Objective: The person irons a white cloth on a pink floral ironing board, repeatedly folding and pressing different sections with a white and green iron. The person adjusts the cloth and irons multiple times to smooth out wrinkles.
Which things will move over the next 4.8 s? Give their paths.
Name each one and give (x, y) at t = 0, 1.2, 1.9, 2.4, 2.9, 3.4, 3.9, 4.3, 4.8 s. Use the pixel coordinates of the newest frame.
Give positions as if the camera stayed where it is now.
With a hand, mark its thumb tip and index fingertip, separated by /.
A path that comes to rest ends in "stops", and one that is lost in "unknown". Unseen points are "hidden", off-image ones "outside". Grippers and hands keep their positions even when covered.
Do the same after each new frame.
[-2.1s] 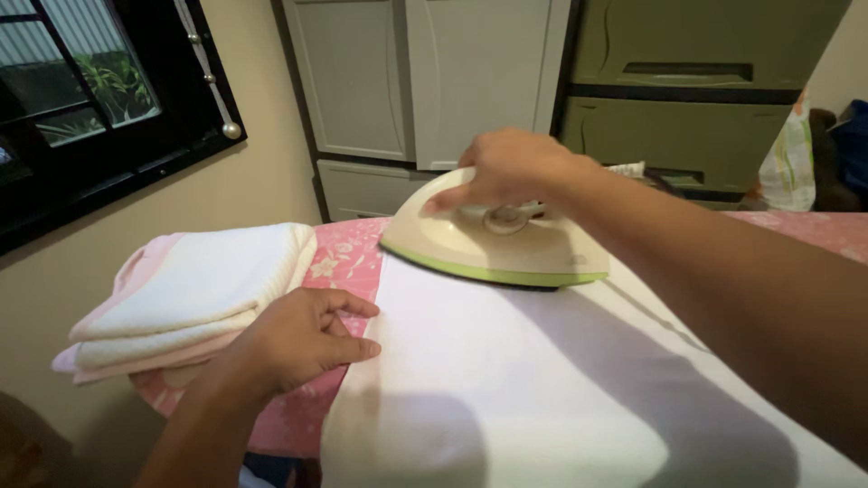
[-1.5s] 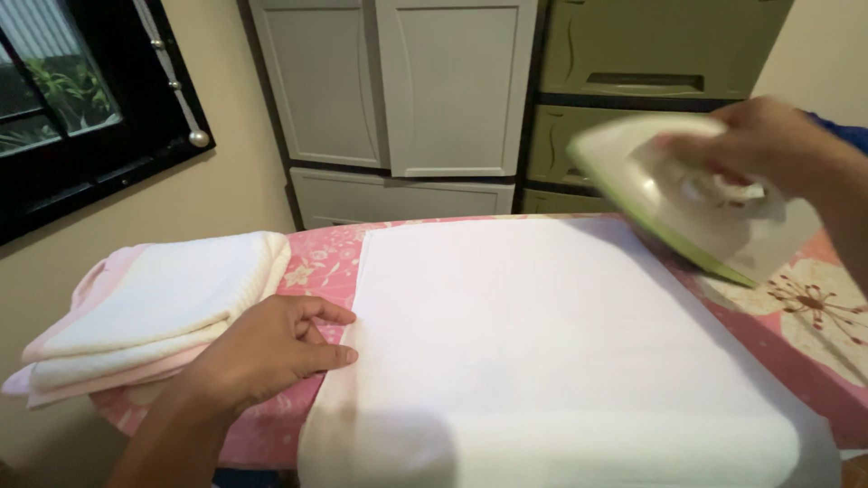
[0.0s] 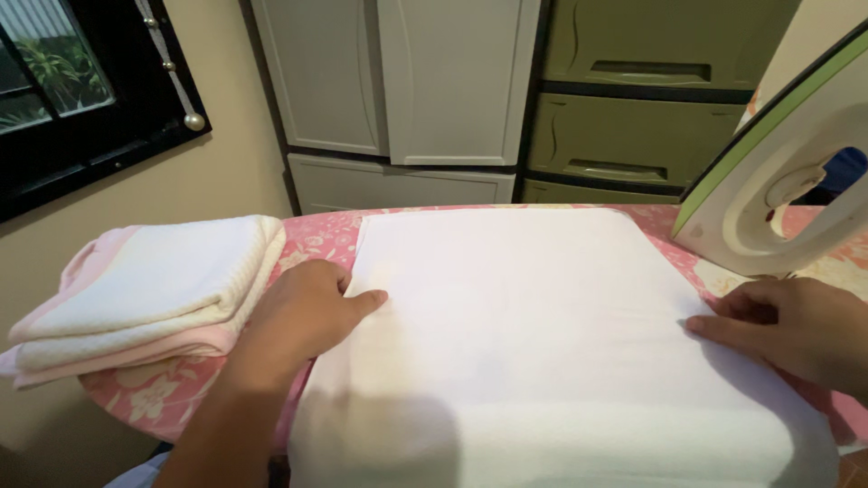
white cloth: (529, 339) (542, 330) (522, 331) (507, 329) (501, 248) (552, 294) (569, 342) (588, 398) (577, 396)
left hand: (381, 298)/(341, 302) (395, 315)/(418, 302) (405, 190)/(416, 199) (387, 175)/(402, 155) (384, 31)/(392, 3) (386, 136)/(395, 125) (348, 357)/(368, 344) (656, 328)/(656, 283) (668, 321)/(669, 315)
right hand: (700, 328)/(737, 331) (701, 310)/(688, 291) (581, 235)/(568, 207) (608, 325)/(561, 281) (556, 105)/(571, 69) (604, 180)/(628, 130) (761, 358)/(764, 333) (749, 314)/(749, 299) (710, 320)/(704, 301)

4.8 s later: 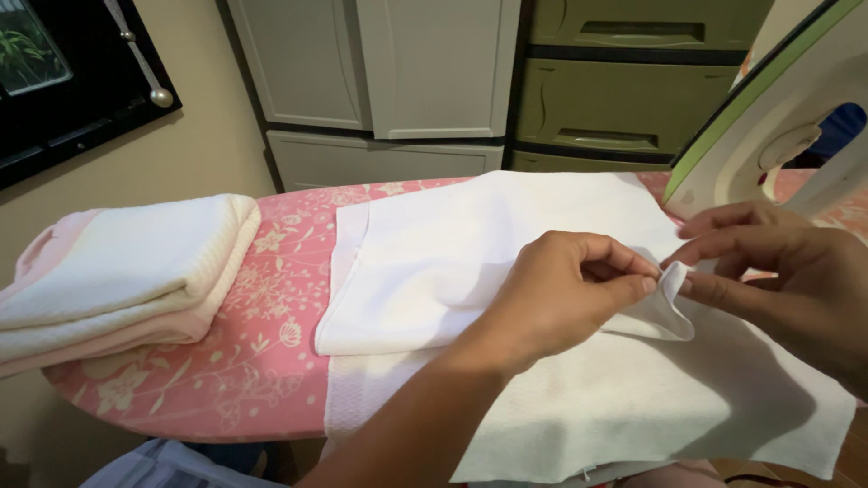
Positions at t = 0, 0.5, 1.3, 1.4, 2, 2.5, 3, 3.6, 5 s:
white cloth: (556, 366) (557, 349) (541, 358) (541, 363) (506, 284) (511, 278) (519, 284) (512, 274) (511, 282)
left hand: (648, 286)/(649, 280) (672, 284)/(668, 281) (667, 303)/(661, 294) (677, 270)/(668, 258) (717, 250)/(718, 219) (746, 267)/(739, 254) (752, 295)/(733, 280) (750, 291)/(732, 273) (748, 264)/(731, 256)
right hand: (690, 282)/(684, 264) (690, 297)/(695, 286) (688, 312)/(694, 295) (693, 283)/(699, 274) (751, 250)/(728, 240) (767, 258)/(758, 241) (770, 268)/(753, 259) (768, 266)/(760, 266) (778, 258)/(754, 259)

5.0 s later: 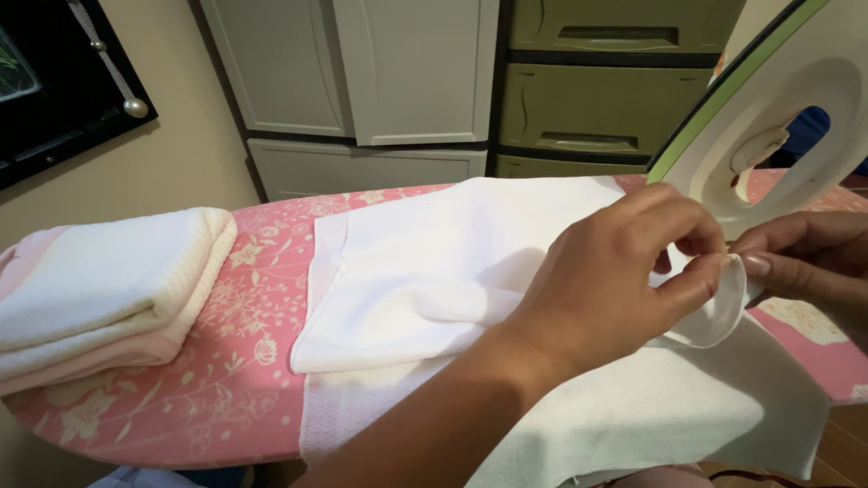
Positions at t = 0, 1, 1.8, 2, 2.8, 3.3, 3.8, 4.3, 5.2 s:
white cloth: (495, 291) (497, 292) (538, 320) (541, 316) (542, 321) (535, 325) (534, 328) (542, 324) (518, 48)
left hand: (723, 271)/(707, 263) (736, 256)/(706, 261) (372, 231)/(316, 246) (407, 207)/(393, 190) (423, 216)/(424, 215) (368, 171)/(332, 105) (399, 285)/(390, 261) (438, 403)/(449, 345) (352, 65)/(321, 30)
right hand: (756, 260)/(733, 261) (755, 255)/(743, 256) (729, 311)/(757, 310) (702, 313)/(736, 299) (693, 325)/(725, 305) (702, 317)/(732, 301) (703, 326)/(736, 321) (710, 306)/(722, 273) (643, 65)/(626, 48)

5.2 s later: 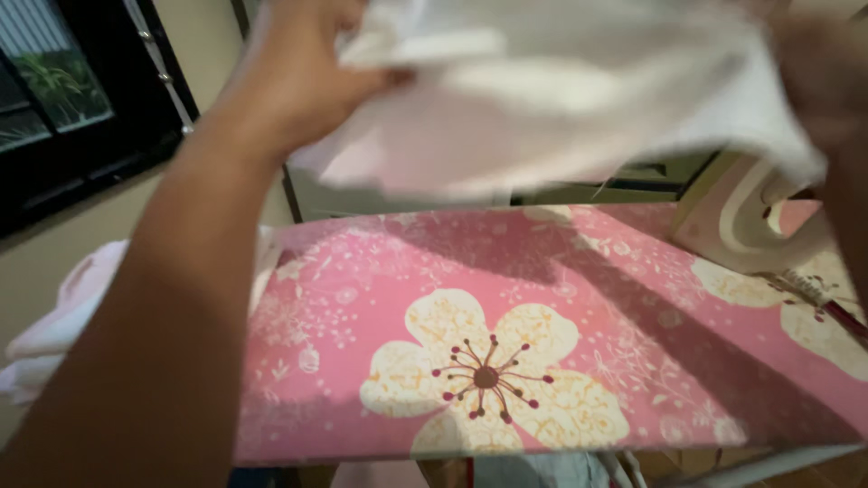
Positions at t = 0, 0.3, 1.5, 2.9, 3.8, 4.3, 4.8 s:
white cloth: (556, 88) (534, 291) (483, 292) (456, 284) (442, 253) (519, 166) (564, 58)
left hand: (406, 104)/(379, 73) (426, 296)/(413, 247) (647, 222)/(638, 218) (656, 250)/(662, 242) (366, 133)/(381, 134) (317, 90)/(348, 101) (324, 23)/(326, 6)
right hand: (676, 104)/(659, 87) (657, 268)/(656, 255) (711, 243)/(706, 236) (660, 192)/(641, 168) (612, 210)/(599, 217) (818, 42)/(774, 42) (765, 115)/(747, 116)

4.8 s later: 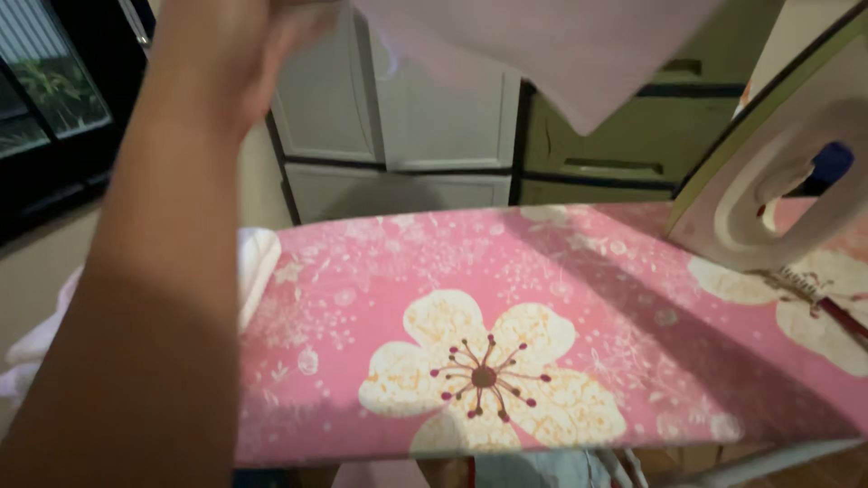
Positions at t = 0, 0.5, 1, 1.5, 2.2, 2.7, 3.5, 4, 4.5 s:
white cloth: (549, 41) (519, 256) (520, 221) (492, 86) (511, 264) (503, 282) (620, 164) (554, 194) (482, 53)
left hand: (299, 5)/outside (329, 238)/(338, 250) (289, 208)/(305, 223) (326, 1)/outside (334, 326)/(319, 329) (457, 235)/(440, 222) (416, 204)/(412, 199) (342, 120)/(325, 114) outside
right hand: (753, 97)/(735, 98) (742, 237)/(727, 236) (729, 220)/(713, 212) outside (697, 327)/(697, 284) (459, 251)/(460, 223) (688, 78)/(654, 68) (690, 6)/(668, 10) unknown

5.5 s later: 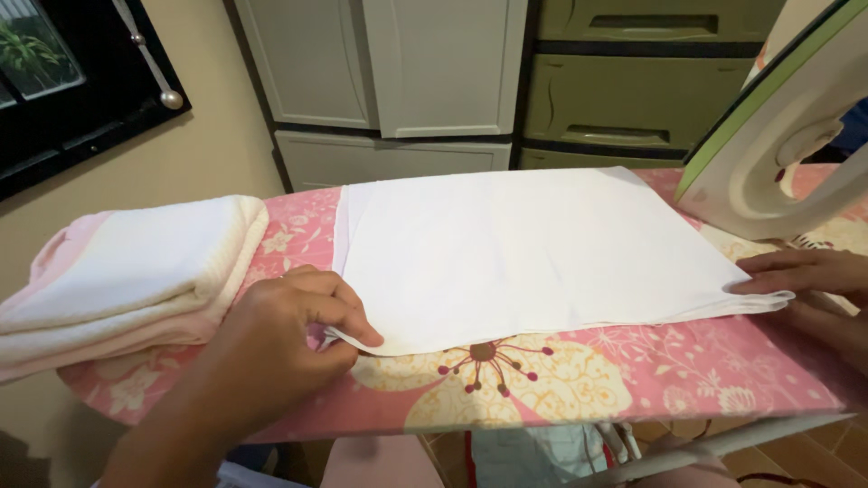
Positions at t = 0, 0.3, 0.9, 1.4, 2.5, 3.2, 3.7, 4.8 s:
white and green iron: (784, 142) (784, 142) (780, 91) (656, 258) (620, 272) (535, 259) (520, 267) (496, 263)
white cloth: (529, 258) (523, 259) (523, 259) (473, 259) (453, 260) (397, 309) (388, 324) (379, 325)
left hand: (348, 356)/(368, 341) (334, 312)/(349, 304) (378, 288)/(357, 249) (367, 313)/(326, 271) (359, 325)/(347, 274) (346, 337)/(343, 281) (340, 355)/(340, 277) (323, 347)/(298, 247)
right hand: (762, 302)/(739, 289) (770, 300)/(749, 281) (772, 35)/(755, 15) (616, 246)/(622, 199) (578, 273)/(577, 222) (453, 260)/(485, 203) (433, 266)/(468, 212) (401, 259)/(437, 191)

